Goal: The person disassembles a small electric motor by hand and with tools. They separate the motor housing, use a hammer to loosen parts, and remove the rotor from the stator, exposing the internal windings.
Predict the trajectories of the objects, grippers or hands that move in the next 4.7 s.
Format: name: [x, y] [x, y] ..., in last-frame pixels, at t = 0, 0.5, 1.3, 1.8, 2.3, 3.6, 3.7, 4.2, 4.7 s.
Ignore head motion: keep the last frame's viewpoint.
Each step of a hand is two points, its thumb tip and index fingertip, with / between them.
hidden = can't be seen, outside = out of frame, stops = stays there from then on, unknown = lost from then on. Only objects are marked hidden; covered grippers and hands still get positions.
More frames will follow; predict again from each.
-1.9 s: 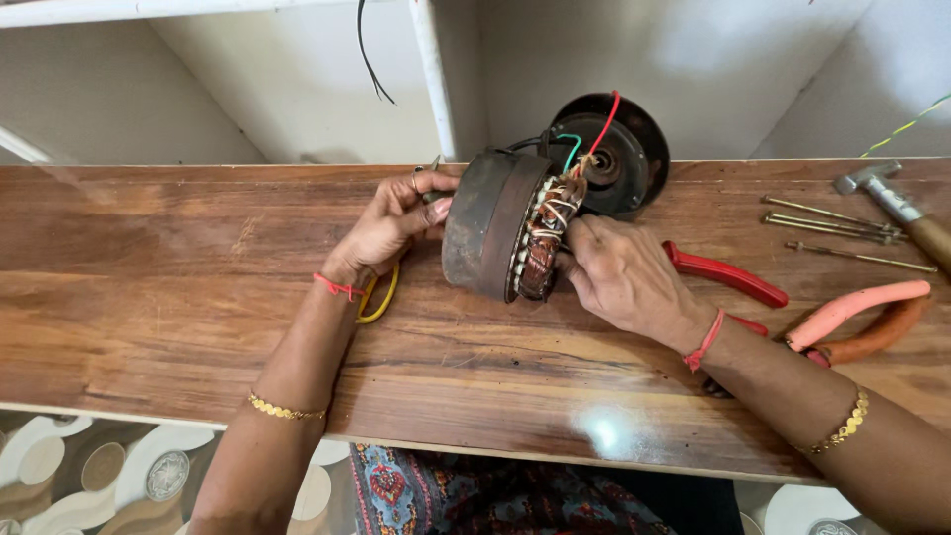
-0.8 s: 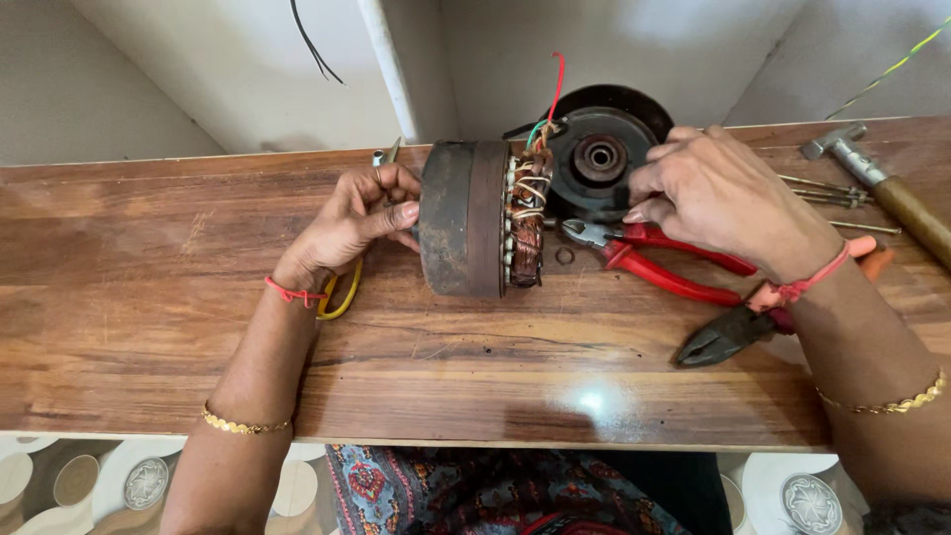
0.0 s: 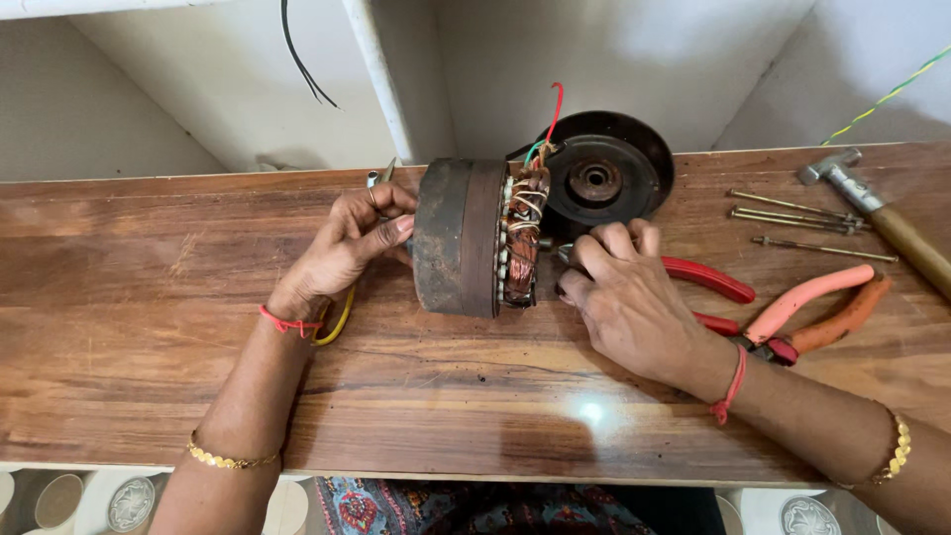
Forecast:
small dark ring washer: [563, 291] [555, 276] [540, 249] [541, 245] hidden hidden hidden hidden hidden
left hand: [411, 224]/[418, 219] [411, 219]/[415, 214] [410, 215]/[421, 213] [410, 217]/[421, 216] [410, 218]/[423, 216] [414, 231]/[423, 213] [408, 228]/[416, 213] [402, 211]/[393, 247] [407, 216]/[397, 245]
right hand: [573, 300]/[567, 284] [576, 259]/[585, 256] [551, 248]/[555, 236] [547, 249]/[539, 237] [543, 246]/[544, 247] [543, 254]/[544, 249] [550, 259]/[554, 249] [578, 261]/[559, 237] [548, 255]/[553, 256]

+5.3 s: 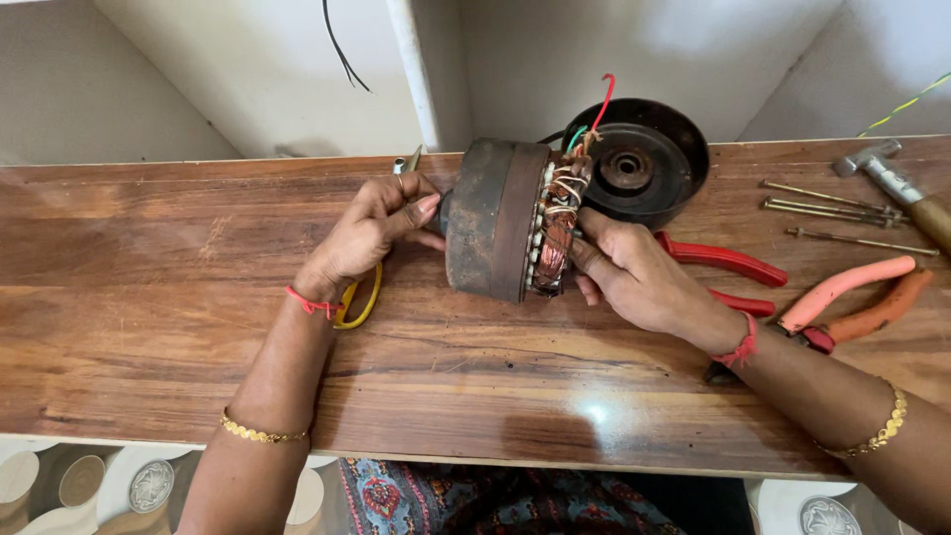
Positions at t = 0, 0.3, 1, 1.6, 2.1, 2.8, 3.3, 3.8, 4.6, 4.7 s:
stator with copper windings: [541, 223] [540, 226] [541, 224] [542, 226] [542, 222] [551, 219] [551, 225] [532, 214] [521, 215] [518, 213]
hammer with wooden handle: [917, 207] [917, 207] [917, 207] [917, 207] [917, 207] [917, 207] [923, 222] outside [619, 329] [597, 332]
left hand: [435, 197]/[446, 212] [447, 218]/[454, 177] [451, 204]/[458, 204] [451, 216]/[452, 209] [458, 212]/[451, 161] [515, 326]/[544, 127] [528, 312]/[558, 151] [516, 291]/[551, 141] [504, 286]/[529, 137] [505, 287]/[531, 136]
right hand: [568, 241]/[561, 254] [576, 246]/[567, 225] [564, 235]/[556, 255] [567, 235]/[565, 244] [586, 252]/[593, 221] [748, 297]/[767, 256] [873, 244]/[900, 233] outside/[943, 276] [603, 328]/[574, 338] [595, 330]/[567, 343]

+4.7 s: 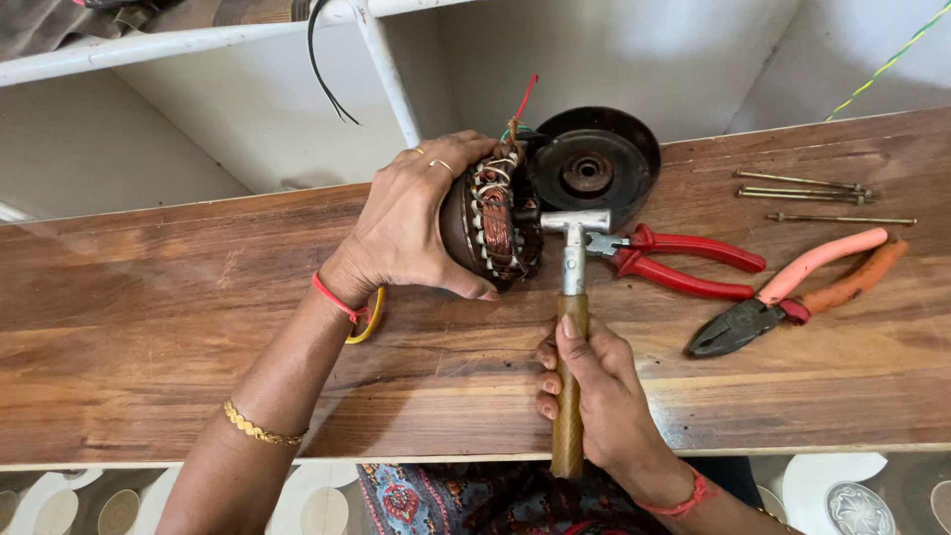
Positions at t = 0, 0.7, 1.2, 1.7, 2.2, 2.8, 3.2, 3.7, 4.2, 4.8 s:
rusty grey motor housing with rotor: [437, 217] [442, 224] [461, 230] [466, 235] [469, 231] [476, 236] stops
stator with copper windings: [490, 218] [494, 224] [521, 229] [522, 228] [527, 225] [535, 230] stops
hammer with wooden handle: [572, 321] [573, 327] [763, 264] [771, 232] [735, 234] stops
left hand: [486, 287]/[494, 148] [487, 289]/[496, 149] [512, 305]/[521, 153] [440, 191]/[445, 159] [450, 298]/[430, 153] [438, 272]/[444, 209] [437, 251]/[435, 227] [432, 223]/[413, 254] [432, 221]/[421, 250] [435, 222]/[423, 251]
right hand: [575, 321]/[552, 336] [570, 327]/[550, 344] [766, 291]/[774, 246] [764, 255]/[769, 218] [519, 318]/[527, 221] [524, 321]/[542, 221] [577, 237]/[545, 221] [566, 250]/[550, 230] [561, 246]/[549, 232] [568, 241]/[554, 234]

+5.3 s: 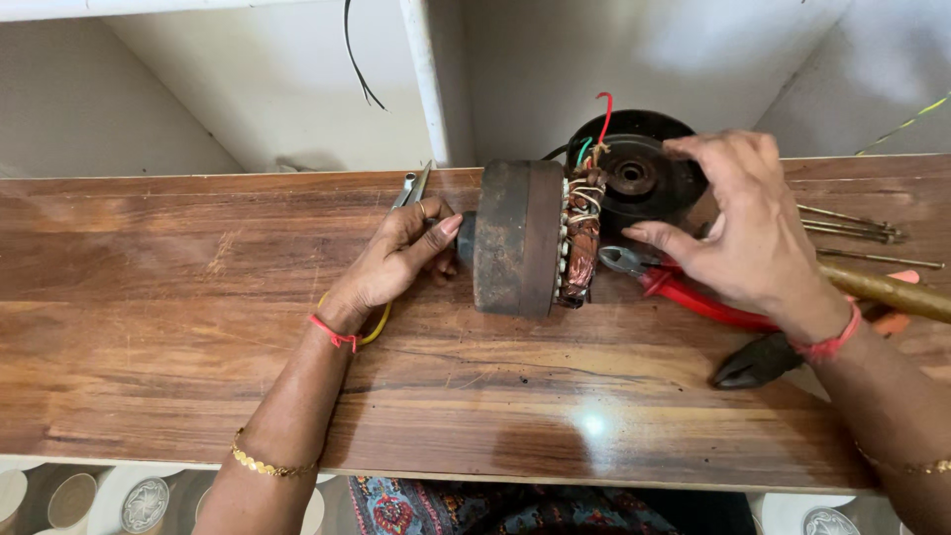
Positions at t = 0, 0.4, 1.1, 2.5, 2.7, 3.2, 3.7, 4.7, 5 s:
rusty grey motor housing with rotor: [499, 238] [502, 243] [524, 252] [497, 248] stops
stator with copper windings: [563, 239] [564, 237] [589, 238] [562, 247] stops
black round motor end cover: [636, 172] [655, 181] stops
hammer with wooden handle: [840, 278] [840, 278] [809, 270] [690, 362] [663, 372] [684, 369] [667, 371] [685, 361] [685, 363]
left hand: [456, 220]/[447, 246] [453, 229]/[445, 259] [492, 294]/[472, 283] [475, 261]/[474, 241] stops
right hand: [644, 241]/[664, 174] [681, 241]/[705, 217] [792, 255]/[800, 215] [672, 379]/[633, 388] [662, 385]/[623, 392] [664, 388]/[630, 393] [666, 385]/[631, 392] [663, 378]/[623, 388] [665, 379]/[624, 388]

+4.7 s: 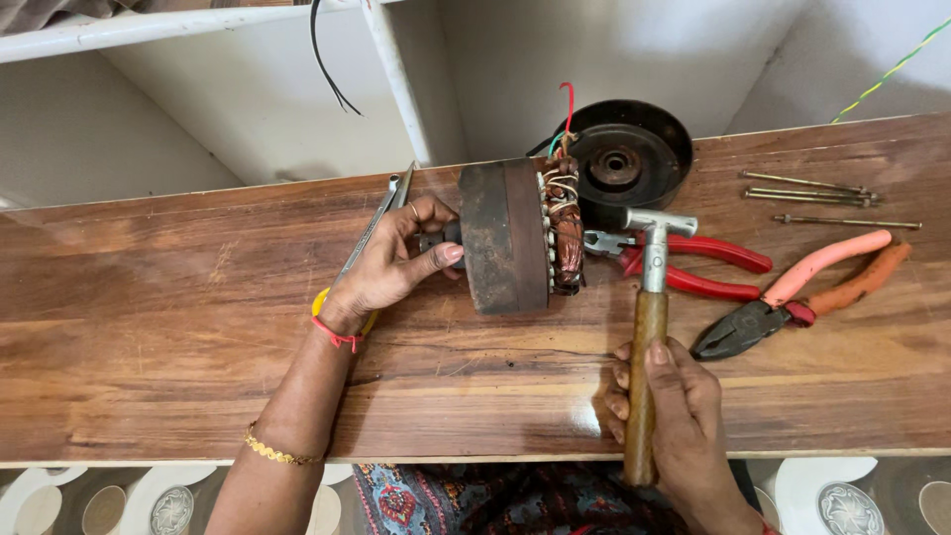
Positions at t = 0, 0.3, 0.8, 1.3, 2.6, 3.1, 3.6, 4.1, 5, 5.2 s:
hammer with wooden handle: [649, 325] [651, 328] [638, 331] [661, 327] [642, 328] [638, 328] [639, 326] [642, 328] [626, 334] [634, 331]

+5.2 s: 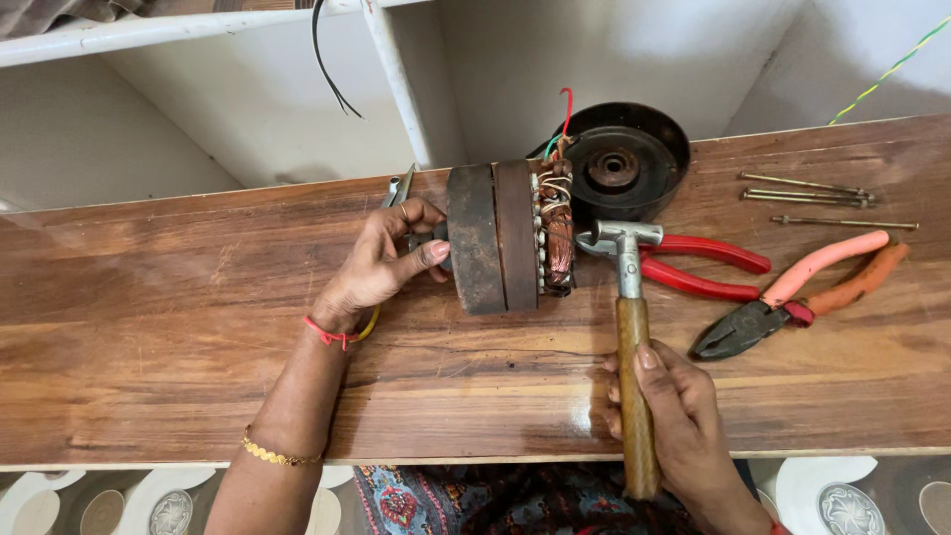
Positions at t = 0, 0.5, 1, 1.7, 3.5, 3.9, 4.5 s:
rusty grey motor housing with rotor: [473, 239] [465, 241] [455, 241] [447, 239] [424, 239] [421, 237] [407, 235]
hammer with wooden handle: [635, 334] [624, 339] [619, 339] [608, 342] [845, 221] stops
left hand: [447, 247]/[448, 234] [441, 248]/[444, 235] [432, 245]/[434, 232] [427, 242]/[430, 230] [398, 243]/[405, 231] [394, 240]/[405, 222] [381, 234]/[390, 225]
right hand: [642, 355]/[607, 370] [636, 359]/[603, 375] [631, 358]/[598, 377] [627, 358]/[596, 377] [797, 277]/[885, 154] [531, 308]/[549, 129] [515, 268]/[564, 169]

